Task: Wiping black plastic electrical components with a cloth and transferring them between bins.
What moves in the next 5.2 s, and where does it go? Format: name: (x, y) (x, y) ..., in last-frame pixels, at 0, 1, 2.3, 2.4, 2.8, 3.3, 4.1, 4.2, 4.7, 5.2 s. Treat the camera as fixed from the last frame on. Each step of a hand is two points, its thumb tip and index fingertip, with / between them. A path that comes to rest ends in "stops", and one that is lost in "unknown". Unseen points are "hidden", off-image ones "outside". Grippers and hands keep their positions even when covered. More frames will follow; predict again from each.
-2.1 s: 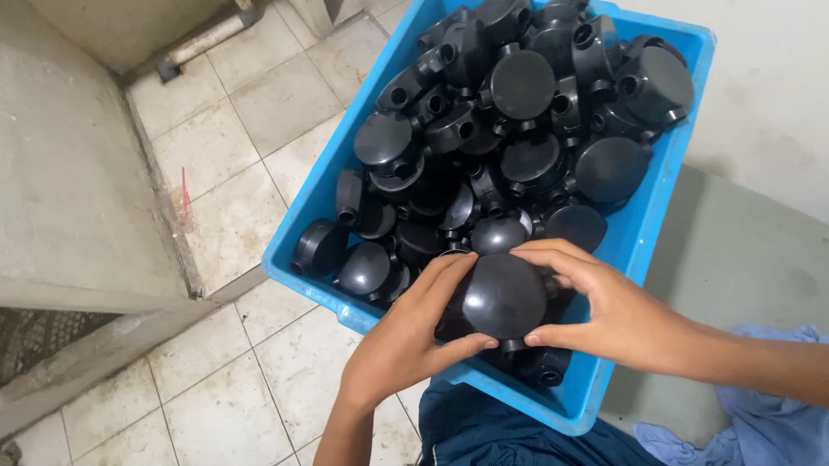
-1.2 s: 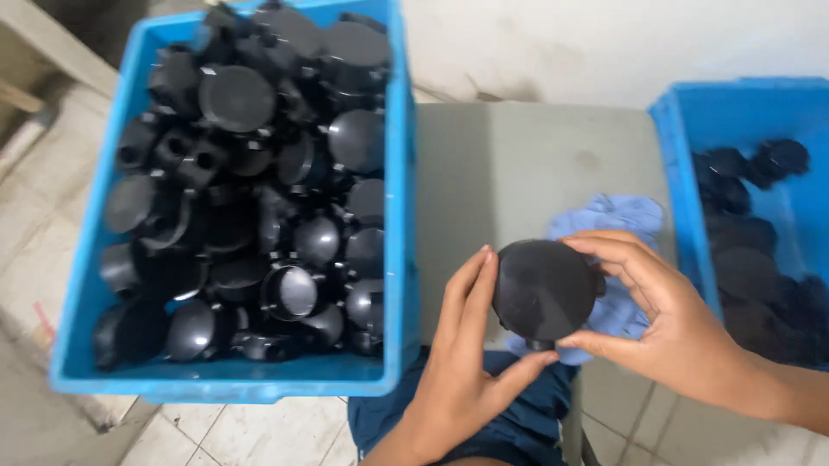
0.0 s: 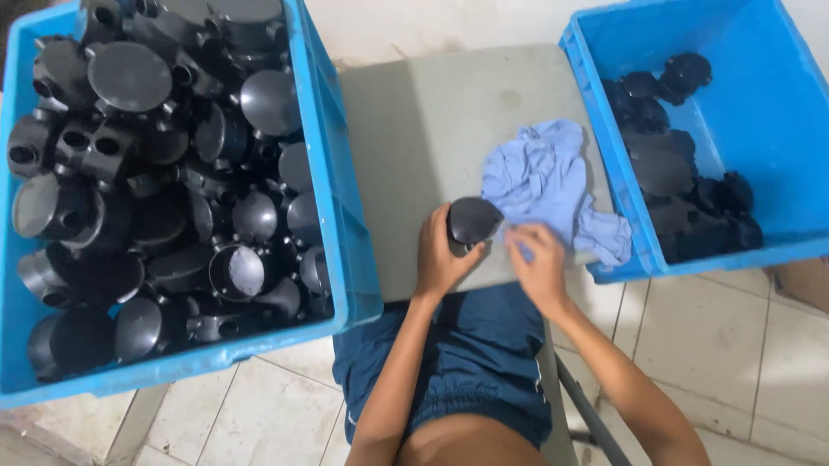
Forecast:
round black plastic junction box: (473, 221) (476, 230) (480, 232) (481, 230) (476, 235) (477, 239) (478, 237) (476, 238) (479, 232) (480, 232)
light blue cloth: (547, 185) (553, 194) (550, 200) stops
left hand: (483, 244)/(449, 204) (490, 254)/(456, 211) (490, 266)/(454, 213) (489, 263)/(462, 216) (491, 266)/(459, 229) (490, 267)/(464, 226) (491, 266)/(463, 217) (490, 267)/(465, 218) (484, 260)/(459, 222) (482, 255)/(461, 224)
right hand: (509, 240)/(507, 238) (500, 228)/(496, 225) (492, 255)/(482, 251) (490, 257)/(480, 251) (490, 250)/(489, 237) (501, 240)/(493, 229) (497, 257)/(482, 250) (501, 250)/(487, 241) (502, 251)/(488, 249) (495, 253)/(483, 247)

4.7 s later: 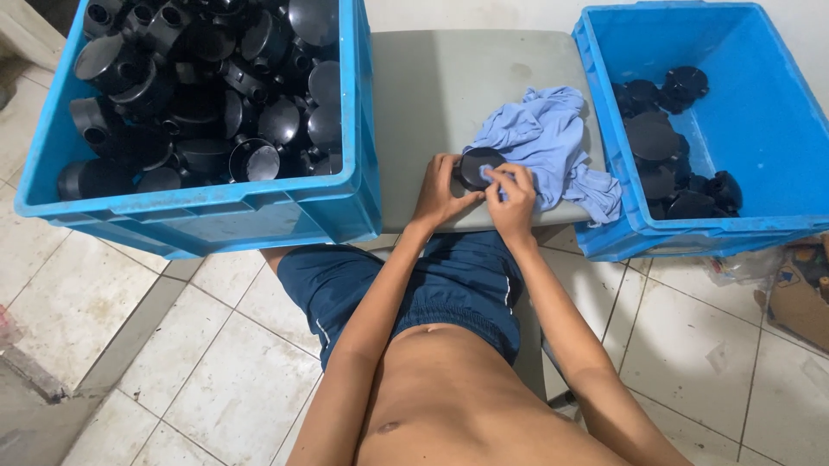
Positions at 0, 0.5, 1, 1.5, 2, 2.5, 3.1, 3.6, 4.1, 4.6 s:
right hand: (498, 176)/(486, 171) (492, 178)/(482, 169) (495, 177)/(482, 172) (495, 179)/(481, 171) (501, 176)/(489, 172) (504, 174)/(491, 170) (501, 174)/(488, 169) (503, 171)/(494, 164) (497, 176)/(487, 169) (478, 188)/(467, 185)

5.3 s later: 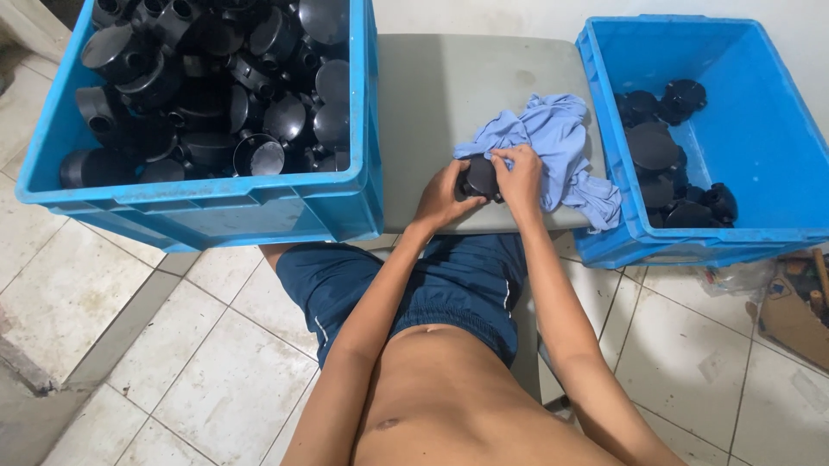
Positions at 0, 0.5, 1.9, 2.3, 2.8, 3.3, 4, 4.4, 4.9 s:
round black plastic junction box: (479, 177) (480, 174) (466, 181) (473, 174) (466, 176) (476, 175) (471, 169) (464, 165) (471, 176)
left hand: (484, 203)/(469, 165) (483, 201)/(465, 154) (486, 204)/(449, 145) (481, 200)/(446, 142) (480, 203)/(446, 144) (481, 203)/(451, 146) (475, 187)/(458, 151) (473, 182)/(449, 146) (491, 200)/(466, 158)
right hand: (495, 159)/(492, 152) (479, 187)/(473, 183) (474, 175)/(471, 158) (459, 194)/(457, 174) (465, 173)/(460, 169) (490, 147)/(488, 151) (490, 157)/(482, 152) (487, 170)/(483, 163) (491, 167)/(481, 157)

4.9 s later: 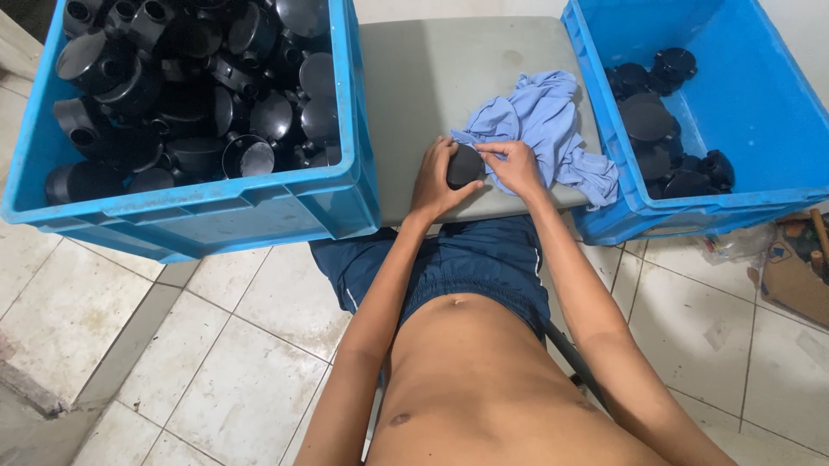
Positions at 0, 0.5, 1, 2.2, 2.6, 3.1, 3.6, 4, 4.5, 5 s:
round black plastic junction box: (464, 164) (456, 156) (461, 161) (459, 164) (456, 165) (454, 159) (455, 150) (453, 153) (456, 151) (455, 142)
light blue cloth: (539, 127) (539, 126) (539, 127) (535, 129) (536, 128) (536, 128) (533, 113) (528, 103) (530, 98) (533, 112)
left hand: (485, 187)/(458, 146) (471, 175)/(448, 136) (477, 180)/(464, 147) (470, 183)/(459, 145) (467, 183)/(456, 145) (465, 177)/(455, 139) (465, 169)/(457, 131) (464, 170)/(455, 133) (466, 169)/(459, 133) (466, 160)/(459, 127)

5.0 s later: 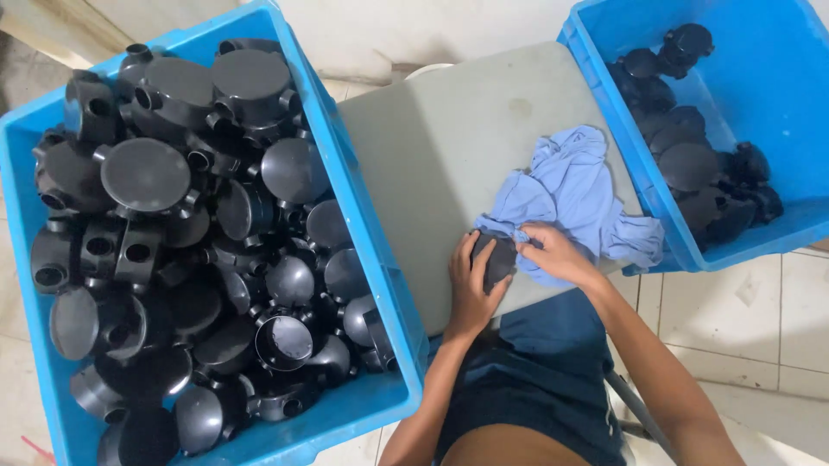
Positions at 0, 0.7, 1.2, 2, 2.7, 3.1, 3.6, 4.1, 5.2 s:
round black plastic junction box: (494, 258) (503, 250) (501, 258) (509, 255) stops
light blue cloth: (567, 198) (573, 198) (574, 209) (575, 203) (575, 209) stops
left hand: (509, 275)/(494, 241) (519, 272)/(480, 235) (520, 284)/(490, 240) stops
right hand: (518, 244)/(516, 252) (542, 236)/(549, 231) (522, 250)/(518, 251) (529, 247)/(526, 249) (532, 257)/(523, 260) (537, 249)/(529, 251) (537, 250)/(529, 251) (535, 251)/(527, 252) (528, 256)/(522, 259)

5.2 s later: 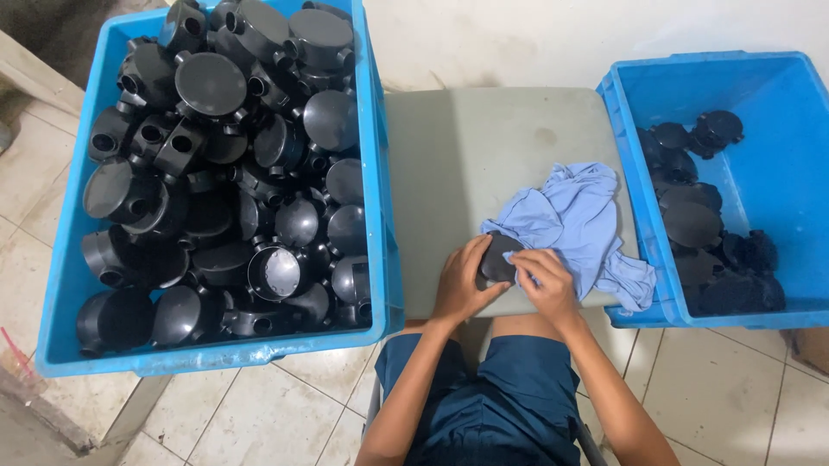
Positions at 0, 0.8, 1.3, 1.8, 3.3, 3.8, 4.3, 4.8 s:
left hand: (508, 286)/(491, 237) (509, 287)/(491, 238) (508, 287)/(490, 237) (507, 285)/(489, 237) (499, 284)/(480, 229) (499, 285)/(471, 230) (498, 283)/(465, 228) (497, 283)/(454, 227)
right hand: (517, 261)/(509, 261) (524, 255)/(515, 252) (523, 255)/(514, 253) (522, 255)/(513, 253) (498, 272)/(486, 273) (483, 274)/(474, 264) (479, 279)/(471, 263) (473, 274)/(475, 243)

